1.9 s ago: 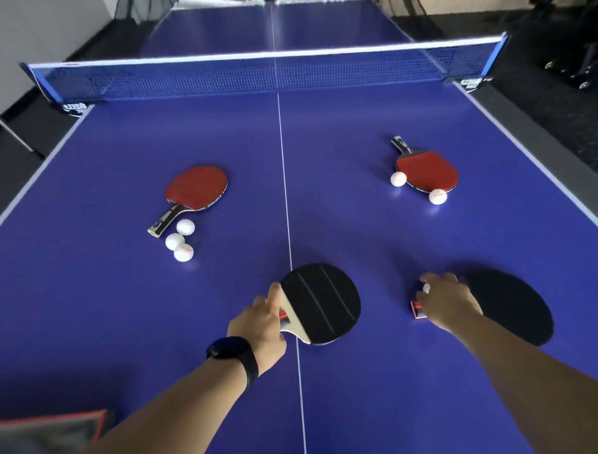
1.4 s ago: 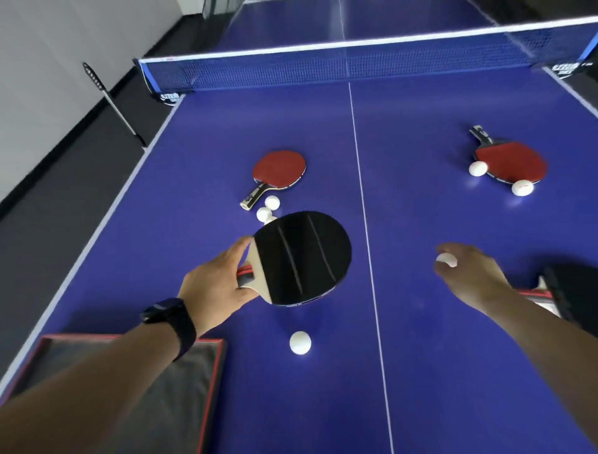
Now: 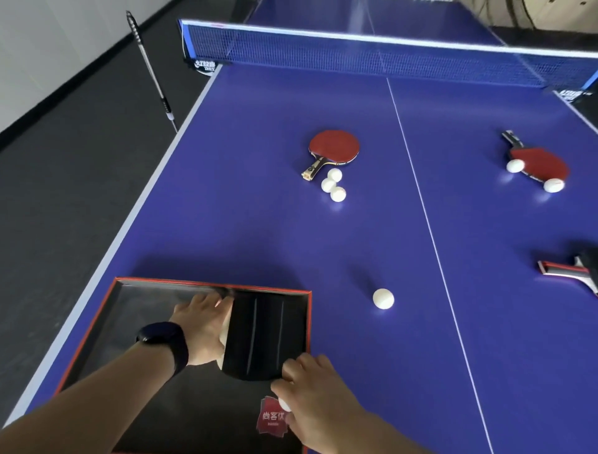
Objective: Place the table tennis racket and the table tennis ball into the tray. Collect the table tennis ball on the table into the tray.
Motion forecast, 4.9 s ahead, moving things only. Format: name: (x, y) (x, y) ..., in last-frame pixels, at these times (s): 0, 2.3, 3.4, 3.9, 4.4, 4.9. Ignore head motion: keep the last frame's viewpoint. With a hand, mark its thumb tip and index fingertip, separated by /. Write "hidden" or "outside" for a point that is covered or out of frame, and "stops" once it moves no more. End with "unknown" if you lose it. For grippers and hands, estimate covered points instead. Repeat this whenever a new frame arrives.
black racket with pale streaks: (260, 335) (205, 341) stops
plain black racket: (581, 270) (257, 332) (261, 329) stops
white table tennis ball: (285, 403) hidden hidden (261, 407) stops
bunch of three white balls: (334, 184) (334, 184) (335, 182) (278, 234) (177, 373) (192, 395)
left hand: (214, 341)/(233, 296) (186, 336)/(180, 346) (275, 201)/(270, 185) (231, 221)/(231, 209) (204, 232)/(208, 216) (207, 250)/(212, 235)
right hand: (291, 422)/(281, 396) (196, 327)/(195, 311) (319, 189)/(330, 170) (264, 246)/(268, 236) (180, 410)/(178, 396) (180, 426)/(178, 381)

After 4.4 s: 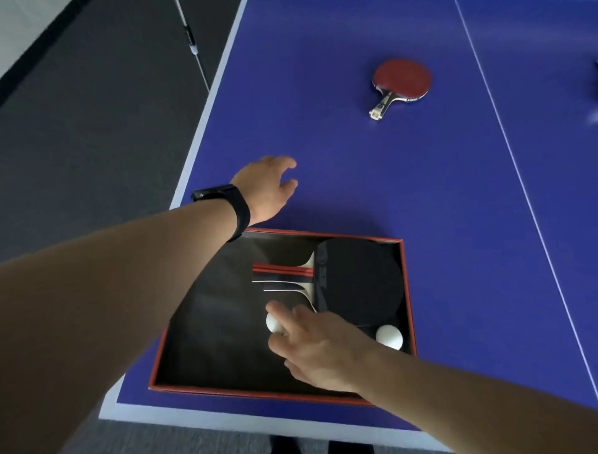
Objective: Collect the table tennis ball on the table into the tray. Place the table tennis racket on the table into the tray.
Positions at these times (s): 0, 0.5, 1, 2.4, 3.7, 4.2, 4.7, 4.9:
red racket with dark flared handle: (401, 82) (401, 82) (401, 82) (410, 66) (351, 301) stops
bunch of three white balls: (278, 323) (298, 345) (311, 342) stops
left hand: (295, 178)/(292, 160) (296, 198)/(294, 182) (311, 181)/(308, 162) (383, 64)/(389, 87) (339, 248)/(345, 220) outside outside outside
right hand: (293, 358)/(288, 345) (299, 374)/(286, 331) (393, 198)/(389, 174) (387, 103)/(369, 96) (393, 258)/(389, 226) outside outside outside

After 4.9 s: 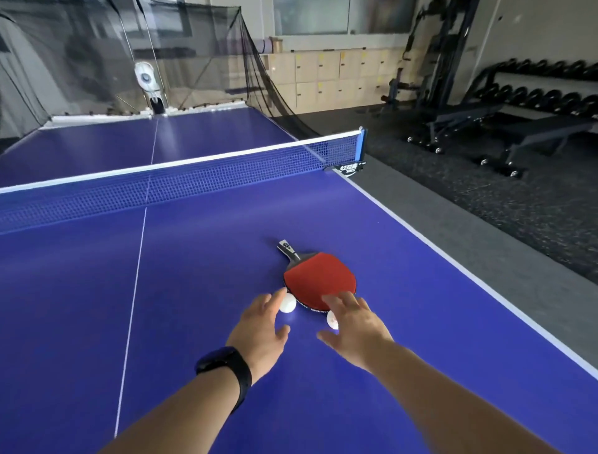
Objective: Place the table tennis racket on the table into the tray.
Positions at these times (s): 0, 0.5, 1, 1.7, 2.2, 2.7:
red racket with grey neck: (319, 279) (320, 281) (241, 346) hidden hidden hidden
white table tennis ball: (287, 302) (294, 292) (164, 354) hidden hidden hidden
left hand: (286, 321)/(283, 284) (301, 296)/(300, 290) (183, 346)/(189, 339) unknown
right hand: (322, 329)/(323, 298) (351, 280)/(354, 280) (267, 340)/(290, 346) unknown

